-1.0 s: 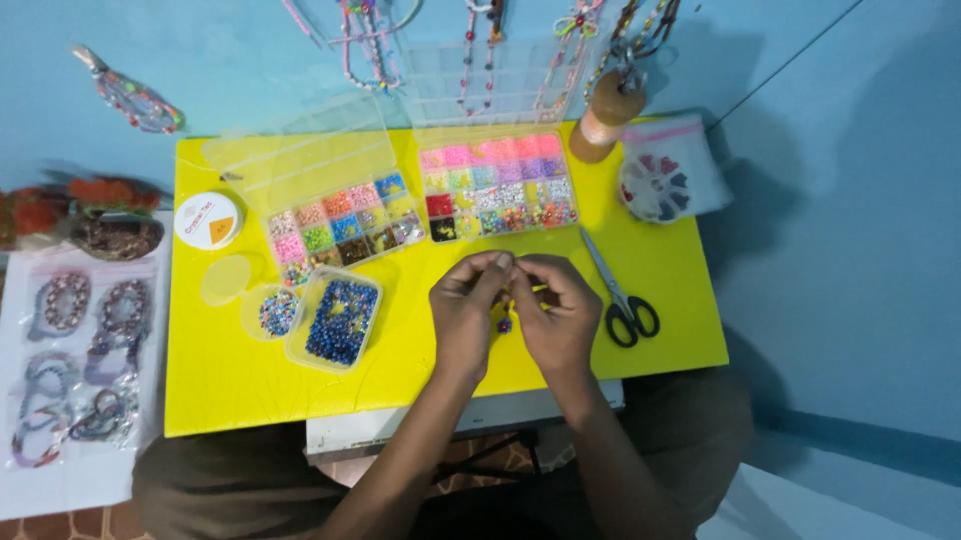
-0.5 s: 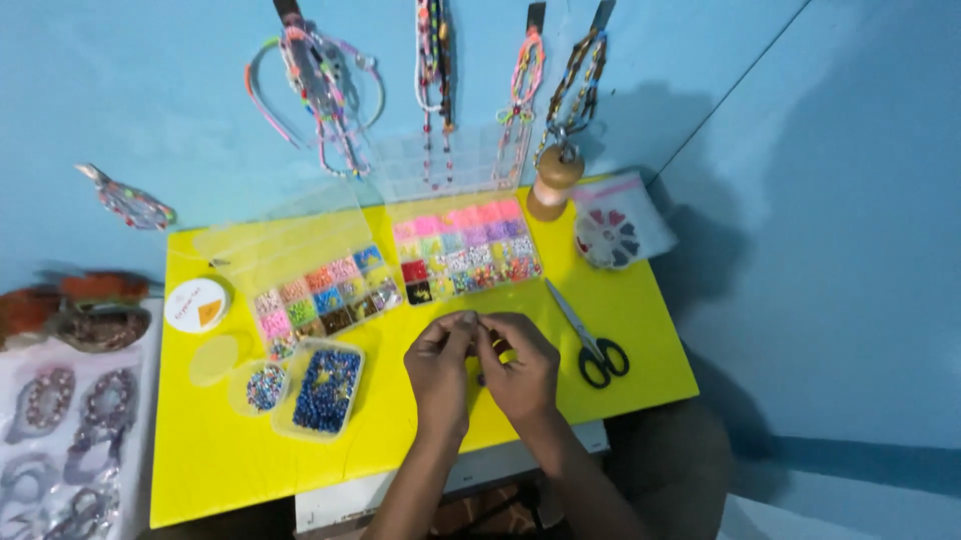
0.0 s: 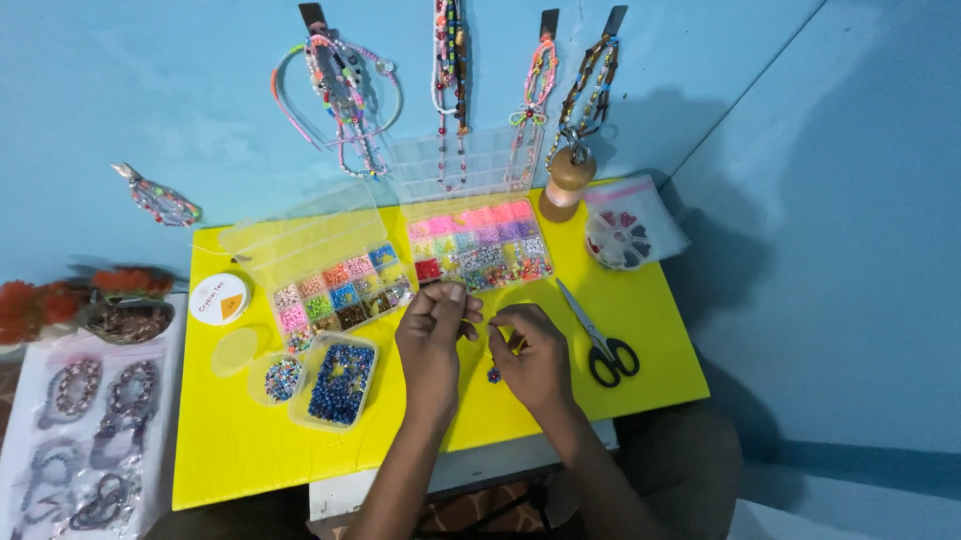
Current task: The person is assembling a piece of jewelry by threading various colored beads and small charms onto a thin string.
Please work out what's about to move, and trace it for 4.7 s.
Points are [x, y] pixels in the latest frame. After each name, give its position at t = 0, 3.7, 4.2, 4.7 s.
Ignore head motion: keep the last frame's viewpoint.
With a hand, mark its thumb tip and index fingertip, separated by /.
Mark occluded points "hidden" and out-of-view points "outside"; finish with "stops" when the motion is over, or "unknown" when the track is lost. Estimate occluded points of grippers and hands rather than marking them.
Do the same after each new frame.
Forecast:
beaded string with blue flower charm: [494, 363] [493, 370] [489, 361] [473, 365]
right hand: [497, 325]/[493, 324] [493, 338]/[491, 329] [510, 319]/[508, 307] [521, 299]/[526, 278]

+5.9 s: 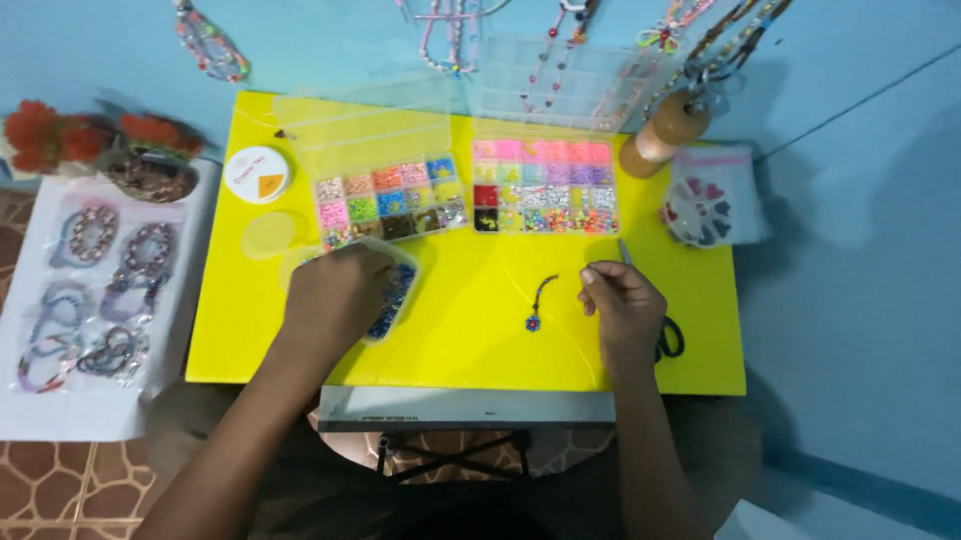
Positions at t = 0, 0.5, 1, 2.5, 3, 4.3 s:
beaded string with blue flower charm: [536, 305] [547, 301] [556, 307] [555, 309] [554, 310] [547, 305]
left hand: [382, 275]/[384, 273] [528, 265]/[538, 250] [549, 271]/[560, 259] [551, 269]/[563, 256] [554, 274]/[562, 257] [547, 235]/[560, 231]
right hand: [586, 274]/[589, 272] [572, 286]/[574, 281] [576, 284]/[577, 278] [566, 284]/[572, 276] [564, 281]/[569, 275] [560, 270]/[561, 261]

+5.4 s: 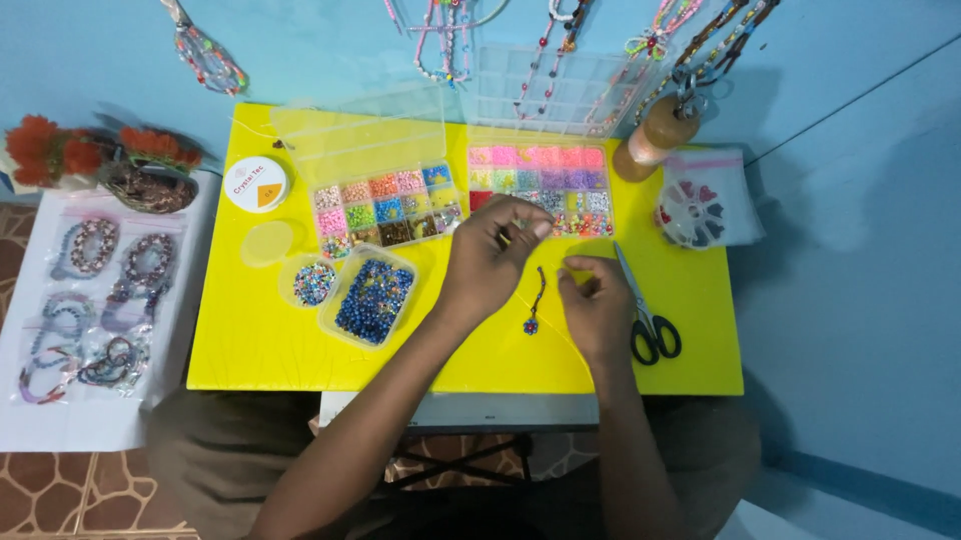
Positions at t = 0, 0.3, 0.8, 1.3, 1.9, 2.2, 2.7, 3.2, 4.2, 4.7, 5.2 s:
left hand: [542, 224]/[548, 220] [560, 249]/[565, 245] [432, 230]/[443, 221] [410, 228]/[415, 229] [419, 234]/[415, 223] [428, 225]/[422, 225] [523, 252]/[530, 248] [530, 253]/[539, 253] [535, 249]/[552, 254] [543, 250]/[557, 253] [546, 264]/[554, 258]
right hand: [565, 274]/[566, 264] [563, 277]/[565, 246] [556, 268]/[555, 258] [556, 265]/[555, 256] [566, 265]/[566, 254] [579, 266]/[581, 250] [557, 275]/[564, 268] stops

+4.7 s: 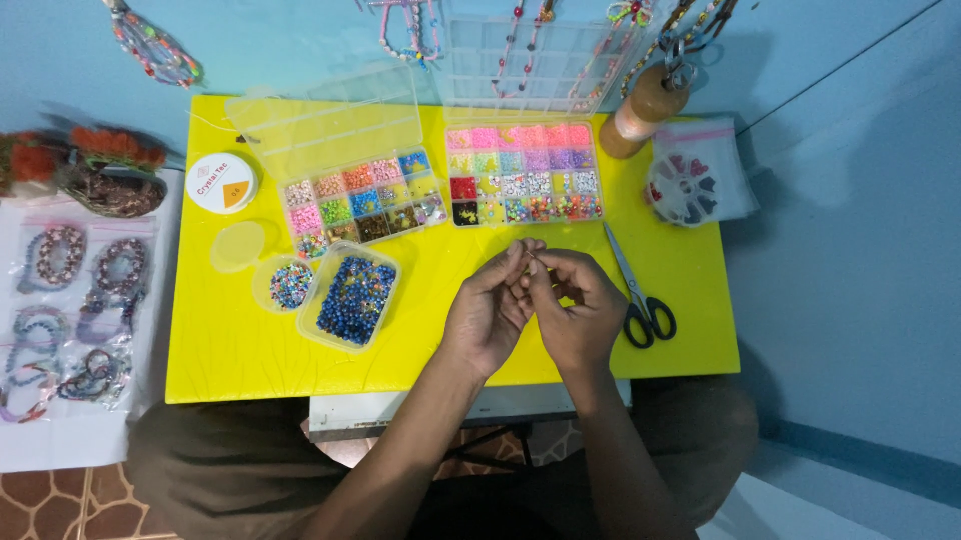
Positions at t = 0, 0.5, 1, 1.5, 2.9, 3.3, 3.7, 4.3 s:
beaded string with blue flower charm: hidden [524, 314] [522, 305] [522, 296] stops
left hand: [522, 239]/[538, 240] [526, 253]/[536, 245] [527, 254]/[535, 245] [535, 246]/[539, 238] [506, 235]/[511, 222] [507, 245]/[512, 233] [421, 219]/[425, 205] [390, 227]/[388, 229]
right hand: [534, 264]/[538, 256] [539, 263]/[539, 254] [534, 268]/[541, 252] [545, 259]/[552, 240] [539, 262]/[543, 235] [529, 257]/[529, 244] [543, 258]/[540, 249] [548, 256]/[546, 248]

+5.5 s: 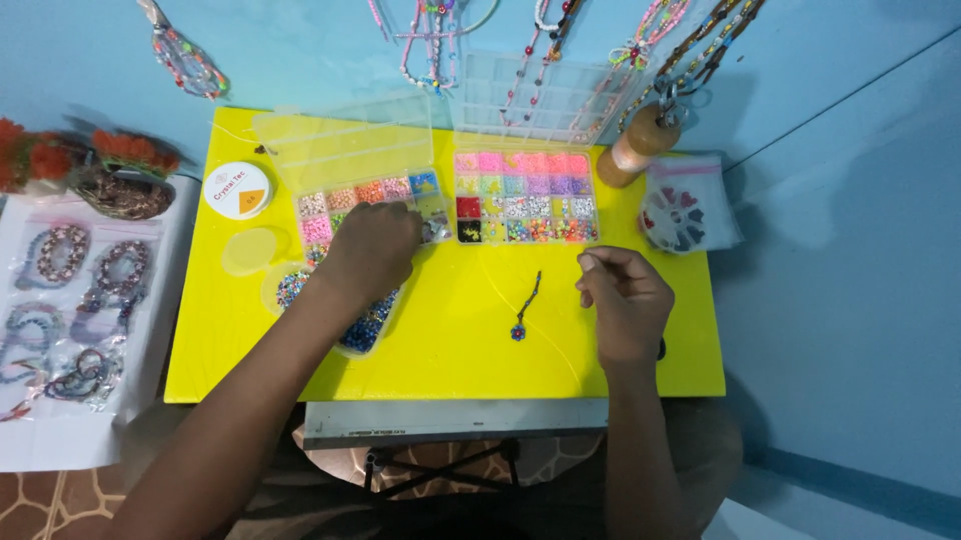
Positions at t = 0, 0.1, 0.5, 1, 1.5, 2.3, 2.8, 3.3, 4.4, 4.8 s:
left hand: [394, 241]/[406, 235] [395, 238]/[404, 237] [401, 241]/[406, 241] [394, 242]/[398, 242] [439, 237]/[435, 236] [522, 260]/[533, 270] [525, 259]/[533, 273] [526, 260]/[535, 273] [535, 273]/[539, 271] [509, 240]/[509, 235]
right hand: [588, 261]/[590, 251] [593, 264]/[595, 254] [597, 269]/[599, 259] [586, 270]/[587, 263] [585, 273]/[586, 266] [551, 289]/[549, 284] stops

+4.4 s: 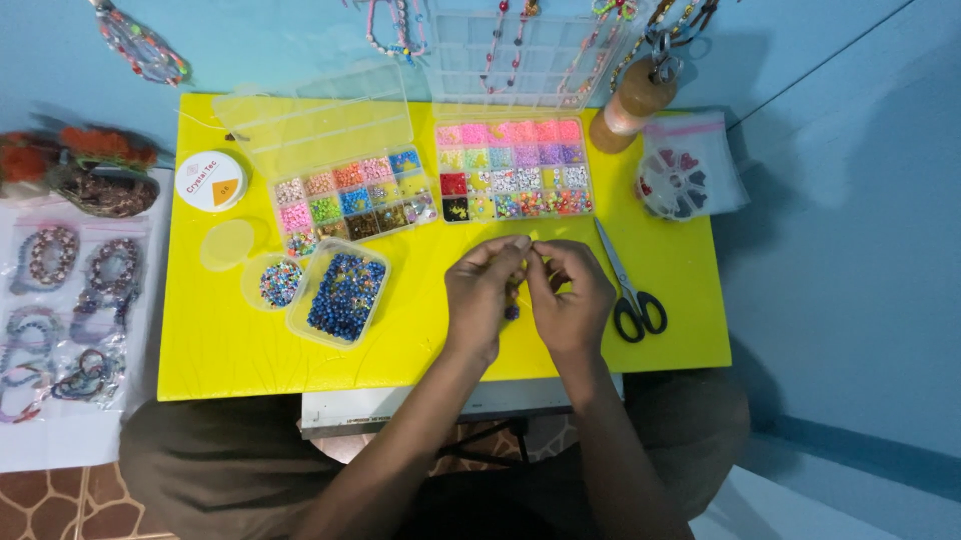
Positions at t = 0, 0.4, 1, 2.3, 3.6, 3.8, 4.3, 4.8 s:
left hand: [521, 245]/[527, 242] [490, 211]/[490, 205] [501, 214]/[503, 208] [355, 276]/[364, 278] [510, 260]/[523, 247] [512, 256]/[527, 247] stops

